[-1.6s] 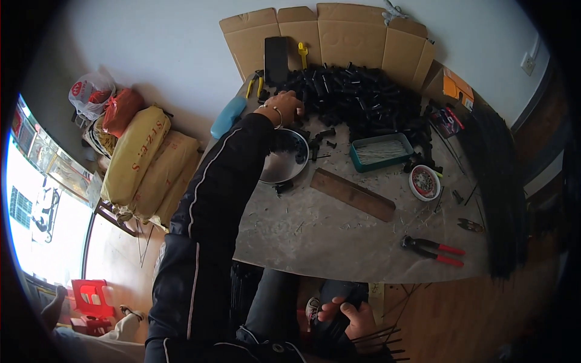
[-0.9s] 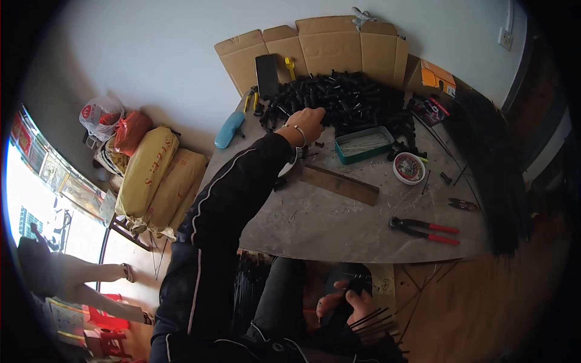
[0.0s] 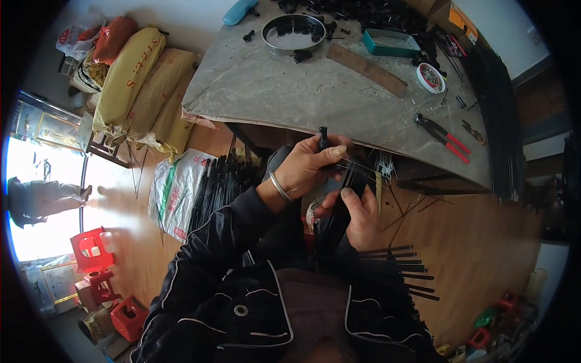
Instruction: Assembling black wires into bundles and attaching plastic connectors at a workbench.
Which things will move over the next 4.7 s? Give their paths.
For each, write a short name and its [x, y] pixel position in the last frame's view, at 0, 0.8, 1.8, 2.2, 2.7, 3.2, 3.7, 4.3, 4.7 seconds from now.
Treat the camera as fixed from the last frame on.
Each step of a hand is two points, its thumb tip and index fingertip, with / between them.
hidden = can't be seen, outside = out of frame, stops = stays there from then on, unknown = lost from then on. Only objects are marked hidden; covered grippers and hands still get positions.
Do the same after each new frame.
black plastic connector: [324, 140] [327, 133] [325, 131] [326, 132] [320, 131] [319, 156] [320, 159] [319, 165] [349, 115]
bundle of black wire ribs: [340, 211] [340, 209] [340, 209] [340, 208] [339, 208] [342, 197] [338, 201] [343, 205] [345, 209]
left hand: [340, 149]/[346, 144] [346, 142]/[350, 136] [346, 140]/[346, 137] [350, 142]/[349, 139] [344, 141]/[348, 137] [343, 173]/[341, 162] [337, 176]/[339, 164] [339, 177]/[342, 169] [346, 113]/[364, 120]
right hand: [348, 186]/[339, 181] [347, 186]/[338, 179] [348, 185]/[339, 179] [346, 185]/[339, 178] [345, 186]/[341, 176] [339, 189]/[337, 185] [339, 189]/[330, 196] [340, 189]/[342, 172] [342, 184]/[344, 167]

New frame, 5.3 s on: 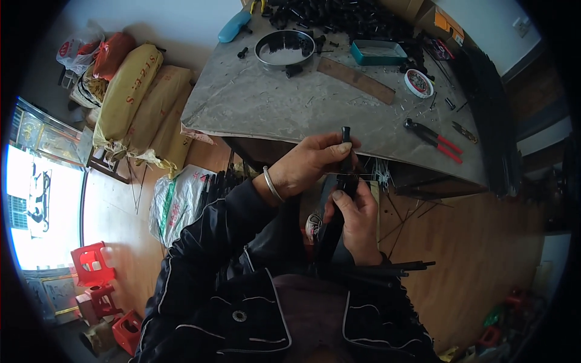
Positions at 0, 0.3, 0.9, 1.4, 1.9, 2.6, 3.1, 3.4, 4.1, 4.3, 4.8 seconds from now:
black plastic connector: [347, 148] [347, 146] [345, 149] [343, 152] [344, 153] [347, 154] [371, 175] [356, 172] [348, 166] [349, 167] [371, 162]
bundle of black wire ribs: [336, 216] [332, 216] [332, 219] [330, 220] [329, 224] [331, 222] [339, 235] [333, 236] [341, 224] stops
left hand: [347, 144]/[358, 145] [356, 152]/[362, 140] [341, 150]/[356, 122] [339, 153]/[355, 126] [340, 151]/[353, 129] [343, 184]/[341, 165] [354, 204]/[360, 192] [344, 204]/[349, 194] [340, 197]/[347, 179] [340, 200]/[345, 184] [351, 227]/[359, 175]
right hand: [336, 191]/[335, 187] [335, 189]/[334, 185] [337, 192]/[335, 188] [337, 191]/[336, 186] [338, 193]/[336, 187] [342, 189]/[340, 183] [353, 209]/[342, 195] [346, 209]/[337, 196] [342, 203]/[333, 190] [343, 203]/[333, 189] [362, 191]/[354, 182]

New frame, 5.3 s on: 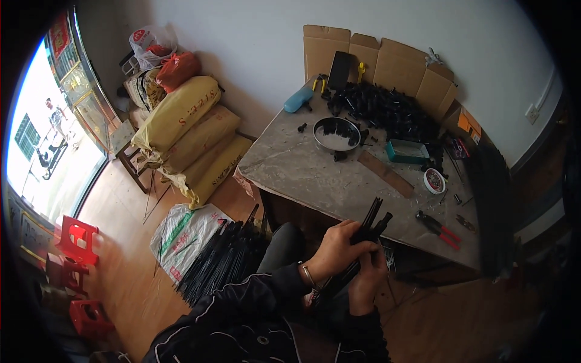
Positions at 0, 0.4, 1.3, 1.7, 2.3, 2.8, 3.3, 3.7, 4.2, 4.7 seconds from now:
black plastic connector: [380, 227] [380, 227] [381, 238] [376, 233] [367, 230] [366, 229] [363, 226] [362, 225] [360, 224] [357, 221]
bundle of black wire ribs: [349, 265] [349, 266] [347, 264] [341, 268] [336, 263] [334, 261] [332, 258] [332, 258] [331, 257] [330, 251]
left hand: [372, 245]/[366, 232] [370, 249]/[366, 235] [368, 259]/[367, 241] [364, 252]/[365, 239] [356, 249]/[358, 236] [352, 247]/[356, 235] [351, 245]/[353, 231] unknown
right hand: [364, 248]/[369, 236] [363, 254]/[364, 247] [359, 258]/[353, 260] [359, 259]/[356, 257] [354, 255]/[350, 257] [353, 258]/[351, 255] [351, 255]/[346, 251] [351, 253]/[346, 250] [351, 251]/[345, 246] [345, 252]/[342, 249]

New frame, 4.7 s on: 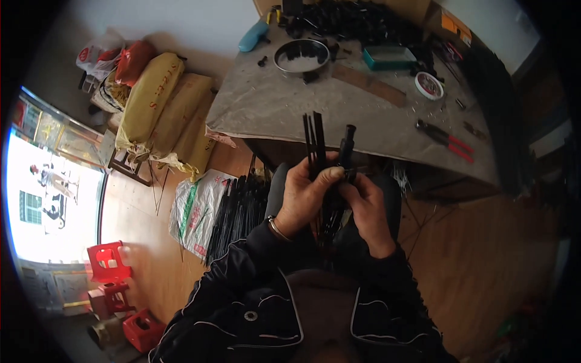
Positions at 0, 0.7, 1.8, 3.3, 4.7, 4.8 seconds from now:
black plastic connector: [347, 148] [349, 151] [339, 161] [341, 152] [348, 154] [347, 155]
bundle of black wire ribs: [324, 189] [333, 199] [325, 199] [330, 196] stops
left hand: [339, 171]/[338, 156] [343, 176]/[341, 161] [345, 191]/[347, 172] [342, 176]/[345, 160] [346, 177]/[347, 163] [346, 178]/[347, 164]
right hand: [342, 186]/[338, 183] [346, 189]/[342, 188] [335, 197]/[339, 203] [339, 187]/[342, 196] [342, 191]/[343, 197] [342, 192]/[345, 200]

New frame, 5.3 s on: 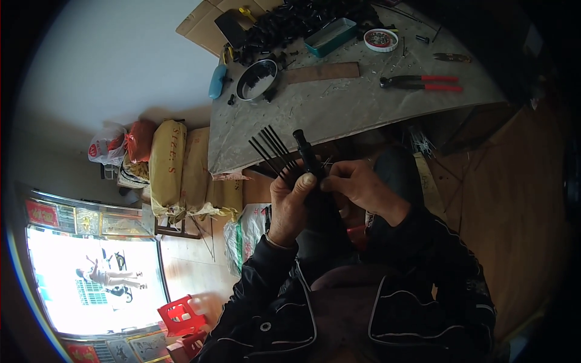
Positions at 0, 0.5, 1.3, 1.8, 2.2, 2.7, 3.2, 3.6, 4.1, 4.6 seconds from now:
black plastic connector: [306, 152] [307, 156] [308, 145] [302, 142] [304, 145] [306, 147] [295, 143] [300, 141] [315, 141] [302, 152]
bundle of black wire ribs: [311, 195] [310, 198] [310, 184] [307, 180] [307, 181] [312, 188] [304, 180] [309, 181] [320, 185] [304, 191]
red-handled pincers: [419, 83] [419, 83] [419, 83] [419, 83] [419, 83] [418, 86] [401, 94] [363, 159] [374, 190] [368, 198]
left hand: [311, 175]/[312, 159] [307, 177]/[318, 162] [303, 164]/[325, 160] [302, 160]/[317, 158] [308, 163]/[320, 157] [309, 164]/[323, 167] [300, 157]/[315, 162] [303, 158]/[317, 159] [316, 159]/[328, 159] [296, 169]/[318, 167]
right hand: [321, 184]/[330, 188] [318, 191]/[324, 179] [314, 182]/[315, 158] [330, 165]/[330, 166] [335, 157]/[330, 163] [421, 90]/[430, 86] [398, 106]/[405, 103] [380, 163]/[372, 152] [385, 209]/[378, 200] [375, 211]/[379, 208]

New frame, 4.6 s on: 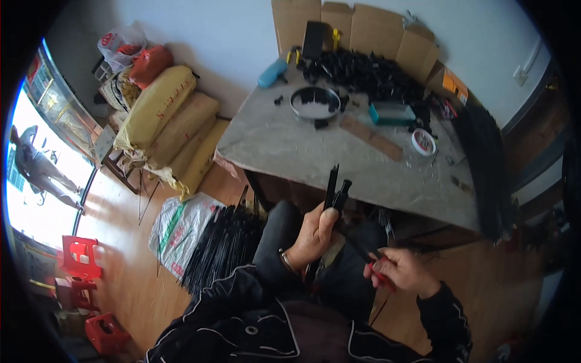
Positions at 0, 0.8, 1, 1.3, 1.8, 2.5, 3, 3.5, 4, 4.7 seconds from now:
red-handled pincers: [368, 259] [374, 270] [354, 271] [368, 262] [379, 243] [380, 244] [365, 259] [368, 259] [375, 260] [374, 265]
left hand: [334, 209]/[342, 214] [332, 213]/[343, 224] [326, 206]/[339, 219] [325, 200]/[340, 219] [338, 204]/[346, 216] [347, 205]/[345, 210] [344, 200]/[344, 211] [339, 205]/[345, 222] [340, 209]/[349, 226] [343, 209]/[351, 223]
right hand: [368, 271]/[368, 270] [373, 275]/[355, 279] [347, 277]/[344, 292] [361, 269]/[359, 282] [388, 256]/[395, 248] [387, 253]/[392, 244] [363, 284]/[359, 277] [372, 284]/[369, 273] [380, 282]/[380, 268] [382, 270]/[376, 271]

